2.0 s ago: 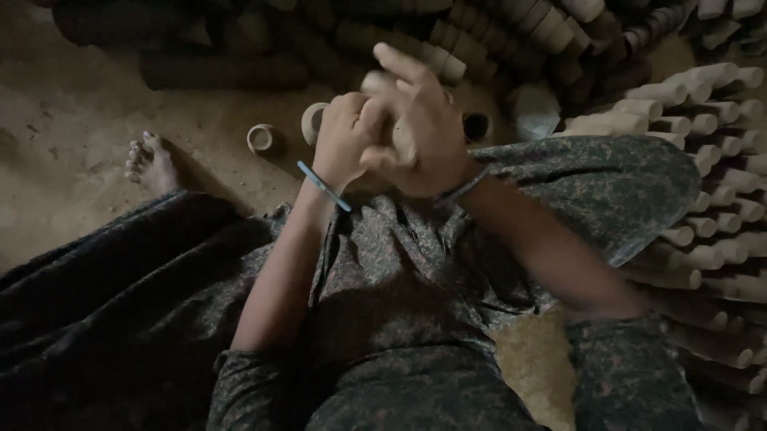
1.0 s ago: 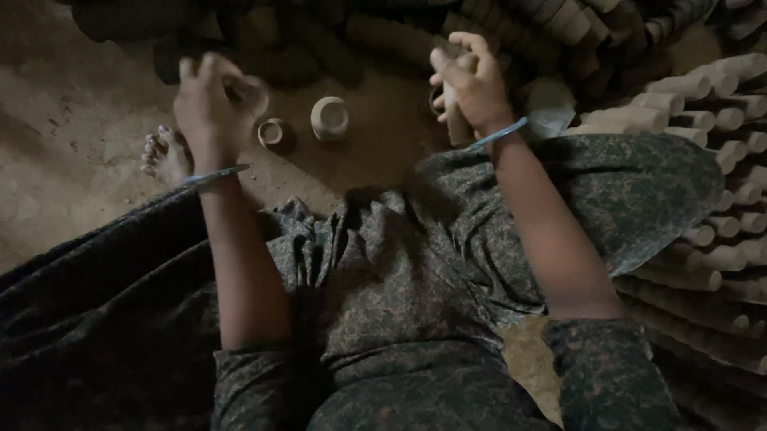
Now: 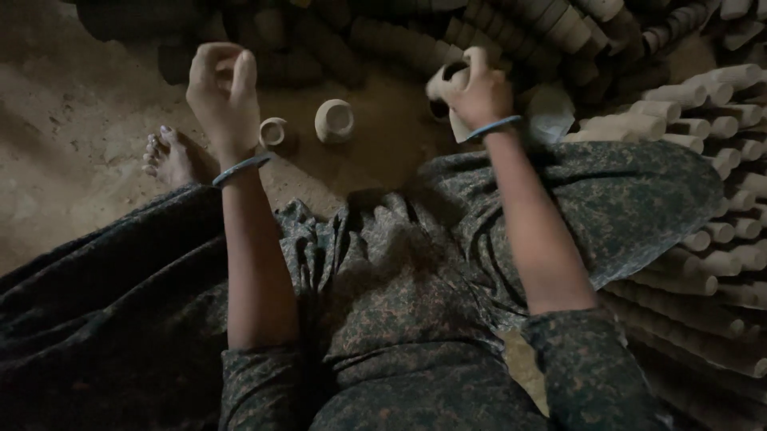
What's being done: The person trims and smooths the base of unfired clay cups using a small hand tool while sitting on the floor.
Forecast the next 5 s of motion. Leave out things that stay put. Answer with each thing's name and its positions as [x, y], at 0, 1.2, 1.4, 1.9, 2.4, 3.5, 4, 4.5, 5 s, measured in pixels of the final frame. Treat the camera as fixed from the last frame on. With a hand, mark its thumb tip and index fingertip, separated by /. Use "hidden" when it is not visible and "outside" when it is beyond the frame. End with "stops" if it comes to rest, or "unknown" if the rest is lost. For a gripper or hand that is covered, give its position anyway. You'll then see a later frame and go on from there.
piece of sandpaper: [460, 110] [415, 138] [422, 131] [428, 153] [437, 136] [465, 88] [438, 96] [434, 95] [444, 90]
ribbed unfired clay cup: [447, 84] [397, 126] [398, 123] [413, 139] [414, 129] [417, 71] [407, 56] [386, 67] [397, 85]
left hand: [245, 54]/[240, 53] [382, 80]/[396, 90] [384, 81]/[382, 100] [407, 100]/[399, 114] [405, 92]/[406, 119] [360, 54]/[384, 14] [388, 84]/[399, 68] [395, 100]/[395, 95] [391, 121]/[376, 92]
right hand: [438, 83]/[465, 57] [433, 114]/[418, 45] [412, 116]/[411, 53] [444, 101]/[405, 81] [422, 136]/[439, 75] [507, 26]/[464, 11] [415, 86]/[438, 13] [403, 97]/[413, 28] [425, 32]/[409, 48]

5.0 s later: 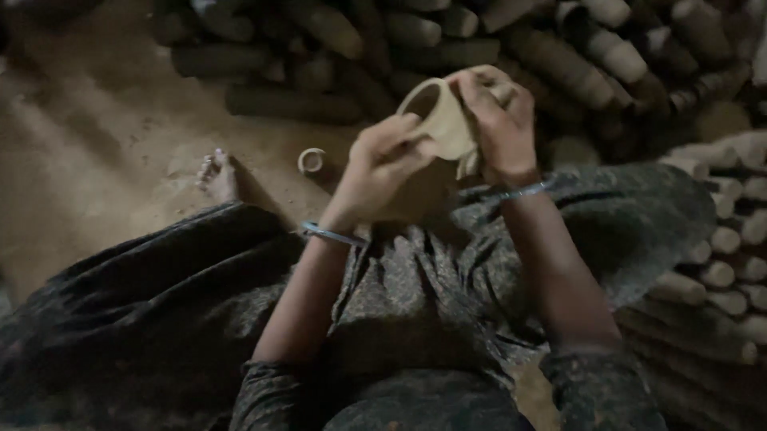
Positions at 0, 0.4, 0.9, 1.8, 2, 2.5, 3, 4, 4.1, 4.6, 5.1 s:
piece of sandpaper: [479, 126] [509, 122] [517, 122] [545, 146] [533, 138] [517, 138] [478, 155] [452, 139] [457, 139] [455, 163] [461, 157]
ribbed unfired clay cup: [439, 119] [319, 87] [301, 158] [302, 166] stops
ribbed unfired clay cup: hidden hidden hidden hidden [284, 55] [279, 47] [298, 50] [423, 146] [422, 144] [435, 164] [431, 157]
left hand: [430, 150]/[418, 124] [318, 89]/[297, 66] [316, 154]/[298, 151] [310, 65]/[296, 57] [313, 68]/[303, 51] [291, 58]/[290, 53] [263, 37]/[288, 23] [419, 114]/[418, 126] [419, 108]/[418, 130] [426, 123]/[419, 133] [436, 125]/[442, 142]
right hand: [466, 77]/[450, 89] [518, 64]/[497, 63] [527, 73]/[509, 68] [554, 104]/[540, 90] [542, 104]/[532, 87] [518, 112]/[510, 88] [467, 104]/[453, 91] [434, 135]/[436, 88] [424, 146]/[451, 71] [444, 118]/[422, 98] [423, 145]/[457, 69]

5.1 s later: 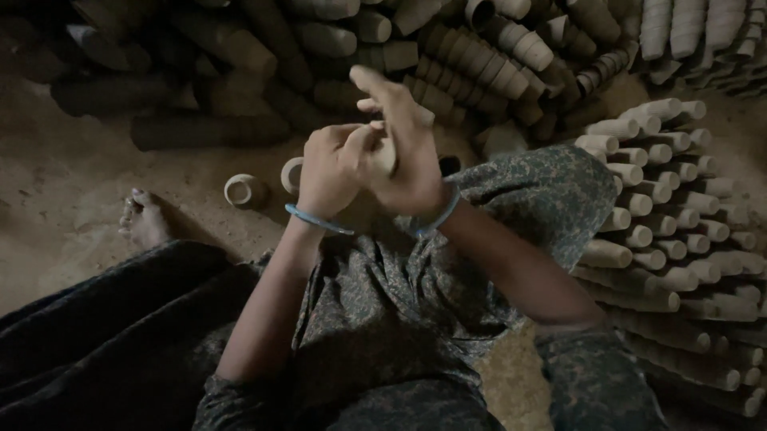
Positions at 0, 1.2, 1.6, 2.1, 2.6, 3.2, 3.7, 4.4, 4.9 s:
piece of sandpaper: [385, 153] [394, 157] [400, 175] [411, 135] [411, 110] [423, 112] [413, 112] [411, 123] [415, 118]
ribbed unfired clay cup: [366, 158] [373, 160] [359, 166] [317, 117] [356, 132] [331, 88] [334, 87] [365, 101] [380, 110]
left hand: [363, 126]/[375, 141] [351, 119]/[362, 114] [324, 114]/[356, 125] [265, 93]/[294, 77] [308, 92]/[347, 108] [296, 85]/[318, 61] [323, 104]/[316, 86] [364, 123]/[362, 92] [384, 133]/[383, 107]
right hand: [345, 147]/[365, 68] [366, 100]/[344, 139] [381, 105]/[354, 125] [430, 76]/[372, 78] [372, 117]/[383, 67] [408, 94]/[400, 54] [390, 113]/[383, 78] [440, 86]/[393, 50] [414, 63]/[402, 94]

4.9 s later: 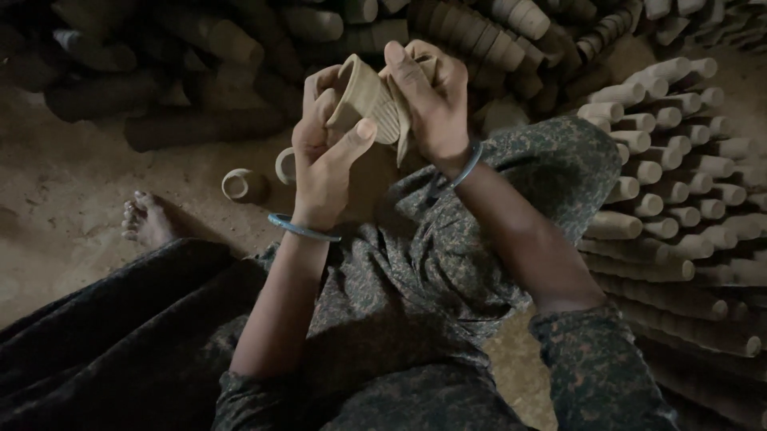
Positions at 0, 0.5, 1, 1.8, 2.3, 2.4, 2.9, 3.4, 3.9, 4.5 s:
piece of sandpaper: [404, 108] [405, 109] [406, 104] [396, 93] [385, 103] [383, 105] [372, 114] [378, 64] [380, 123] [373, 108]
ribbed unfired clay cup: [366, 102] [353, 103] [334, 94] [342, 89] [364, 98] [354, 89] [325, 102] [304, 95] [311, 95] [326, 96]
left hand: [370, 126]/[370, 99] [329, 105]/[344, 76] [303, 87]/[333, 72] [349, 98]/[345, 90] [395, 122]/[377, 128] [368, 110]/[361, 116] [333, 92]/[335, 95] [306, 93]/[308, 87] [313, 90]/[316, 82] [342, 100]/[323, 91]
right hand: [398, 52]/[389, 84] [412, 48]/[393, 86] [368, 100]/[368, 83] [364, 108]/[371, 42] [401, 81]/[368, 38] [384, 111]/[371, 40] [355, 150]/[367, 60] [359, 177]/[331, 106] [363, 136]/[347, 92] [359, 140]/[356, 76]

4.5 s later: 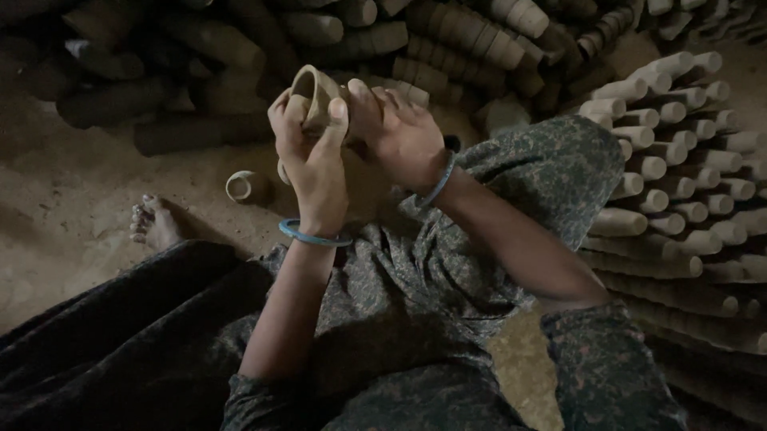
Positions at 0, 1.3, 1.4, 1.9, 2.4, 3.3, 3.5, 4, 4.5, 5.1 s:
piece of sandpaper: [372, 114] [370, 119] [361, 123] [356, 159] [404, 73] [328, 127] [361, 107] [383, 99] [433, 83] [572, 98]
ribbed unfired clay cup: [324, 103] [323, 97] [317, 101] [295, 101] [289, 106] [283, 111] [223, 107] [237, 190] [251, 191] [251, 191]
left hand: [340, 107]/[321, 98] [333, 102]/[323, 86] [315, 98]/[312, 95] [270, 94]/[285, 86] [261, 90]/[286, 72] [286, 94]/[267, 79] [251, 119]/[207, 88] [239, 190]/[229, 180] [231, 140]/[234, 130] [399, 169]/[395, 164]
right hand: [358, 146]/[354, 83] [339, 145]/[350, 77] [346, 135]/[351, 80] [340, 160]/[353, 138] [400, 73]/[392, 47] [338, 126]/[322, 90] [375, 112]/[350, 78] [390, 98]/[372, 70] [430, 83]/[424, 56] [575, 101]/[594, 82]

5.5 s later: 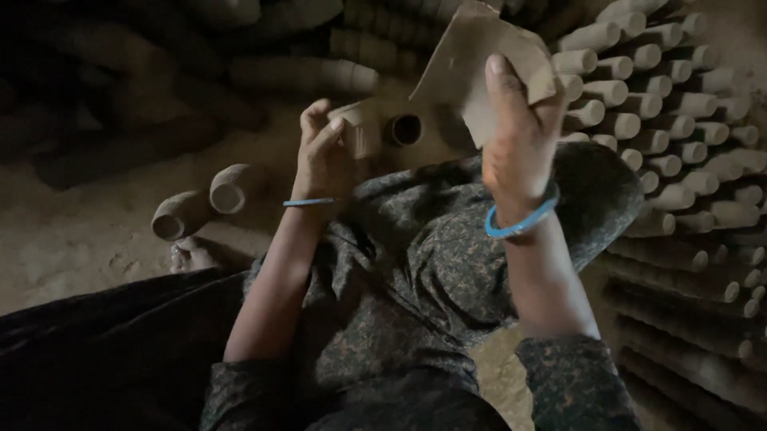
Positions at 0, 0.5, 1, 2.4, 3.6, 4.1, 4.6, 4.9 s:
piece of sandpaper: [482, 72] [325, 108] [314, 148] [358, 75] [318, 180] [293, 157] [342, 153] [323, 191]
ribbed unfired clay cup: [356, 128] [335, 134] [308, 153] [289, 131] [321, 162] [291, 158] [323, 171] [319, 175]
left hand: [338, 120]/[331, 101] [301, 113]/[325, 120] [279, 118]/[283, 137] [234, 99]/[267, 110] [288, 118]/[317, 130] [267, 121]/[280, 127] [296, 137]/[298, 136] [303, 130]/[319, 143]
right hand: [497, 64]/[491, 52] [345, 149]/[328, 93] [335, 156]/[310, 111] [356, 117]/[326, 66] [301, 213]/[273, 139] [269, 188]/[268, 80] [310, 128]/[302, 93] [293, 224]/[282, 155]

